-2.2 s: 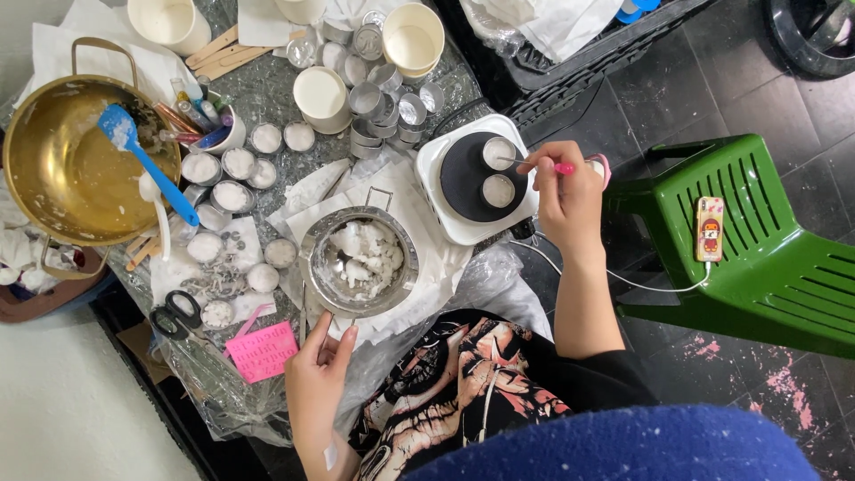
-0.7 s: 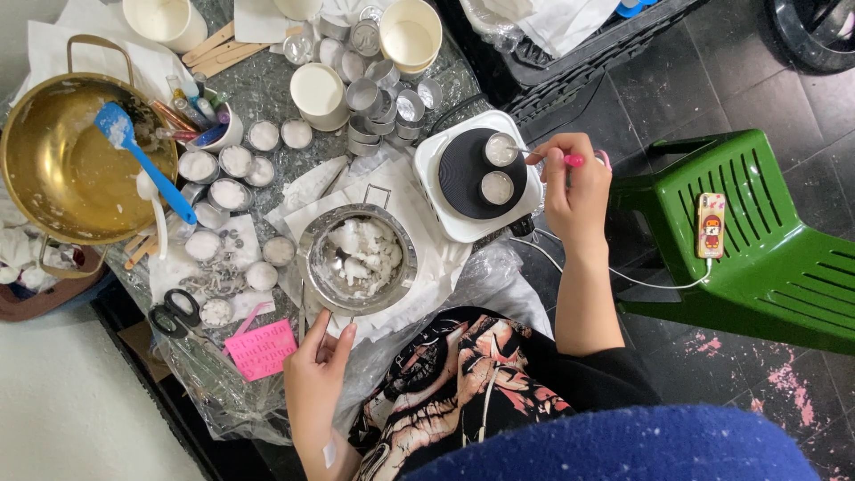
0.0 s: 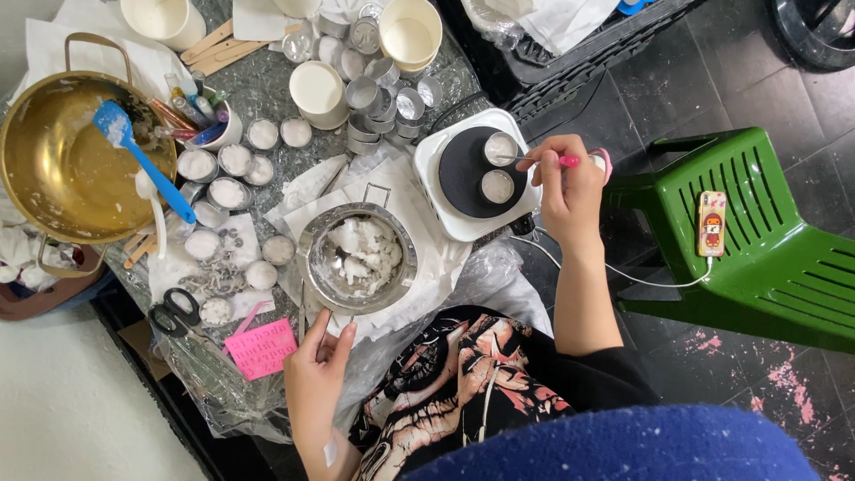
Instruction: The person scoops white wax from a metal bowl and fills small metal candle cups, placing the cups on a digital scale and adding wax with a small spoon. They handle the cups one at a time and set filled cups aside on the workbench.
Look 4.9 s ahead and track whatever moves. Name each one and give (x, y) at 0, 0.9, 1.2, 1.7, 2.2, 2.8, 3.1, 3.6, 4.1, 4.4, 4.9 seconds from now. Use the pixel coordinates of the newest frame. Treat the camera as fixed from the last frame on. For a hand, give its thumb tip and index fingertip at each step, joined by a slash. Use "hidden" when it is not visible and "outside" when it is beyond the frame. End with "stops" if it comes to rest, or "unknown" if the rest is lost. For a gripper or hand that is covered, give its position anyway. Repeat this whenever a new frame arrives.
pink-handled metal needle tool: (542, 160) (549, 159) (547, 161) (556, 171) (539, 189) (538, 188) (544, 182) (516, 225) (424, 276) (417, 284) (425, 274)
left hand: (352, 330)/(331, 308) (352, 330)/(328, 308) (351, 331)/(328, 308) (351, 331)/(328, 309) (351, 331)/(328, 309) (352, 332)/(329, 309) (352, 331)/(330, 309) (354, 329)/(333, 310) (358, 315)/(334, 296) stops
right hand: (548, 148)/(538, 154) (555, 148)/(545, 155) (553, 152)/(543, 157) (565, 159)/(552, 166) (544, 179)/(534, 183) (543, 180)/(532, 182) (547, 174)/(537, 178) (511, 223)/(506, 223) (419, 291)/(410, 285) (415, 297)/(408, 293) (423, 276)/(412, 268)

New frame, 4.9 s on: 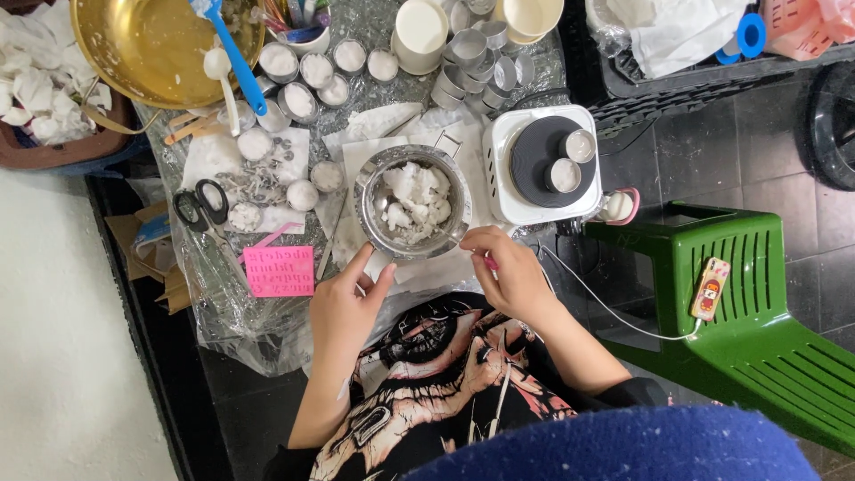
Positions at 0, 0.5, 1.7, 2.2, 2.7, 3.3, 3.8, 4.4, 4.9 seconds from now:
pink-handled metal needle tool: (478, 254) (444, 267) (472, 280) (557, 273) (627, 223) (630, 217) (612, 223) (615, 225) (618, 218)
right hand: (474, 256)/(470, 244) (455, 301)/(455, 282) (465, 293)/(471, 280) (560, 267)/(549, 257) (640, 219)/(625, 219) (644, 213)/(628, 213) (625, 215)/(609, 222) (628, 220)/(614, 224) (623, 214)/(616, 219)

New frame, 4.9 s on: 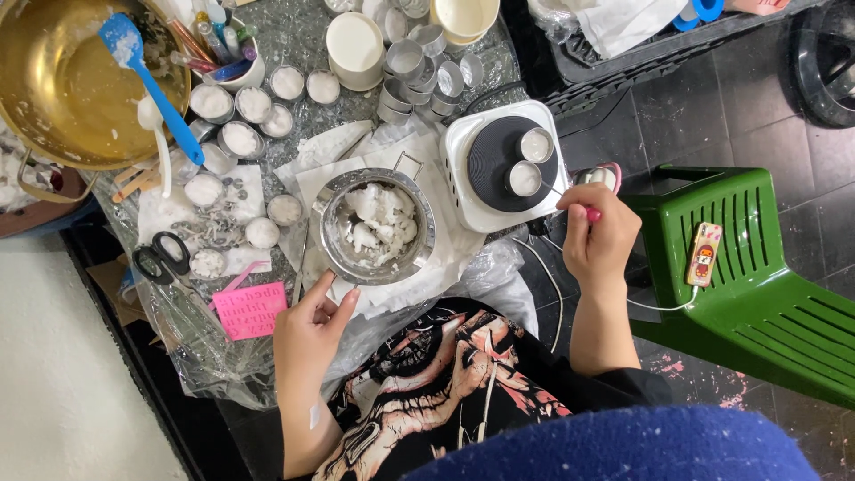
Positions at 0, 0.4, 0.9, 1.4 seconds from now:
pink-handled metal needle tool: (569, 199) (578, 202) (569, 179) (570, 175)
right hand: (573, 194)/(568, 200) (585, 192)/(574, 192) (575, 173)/(565, 180) (580, 170)/(568, 178)

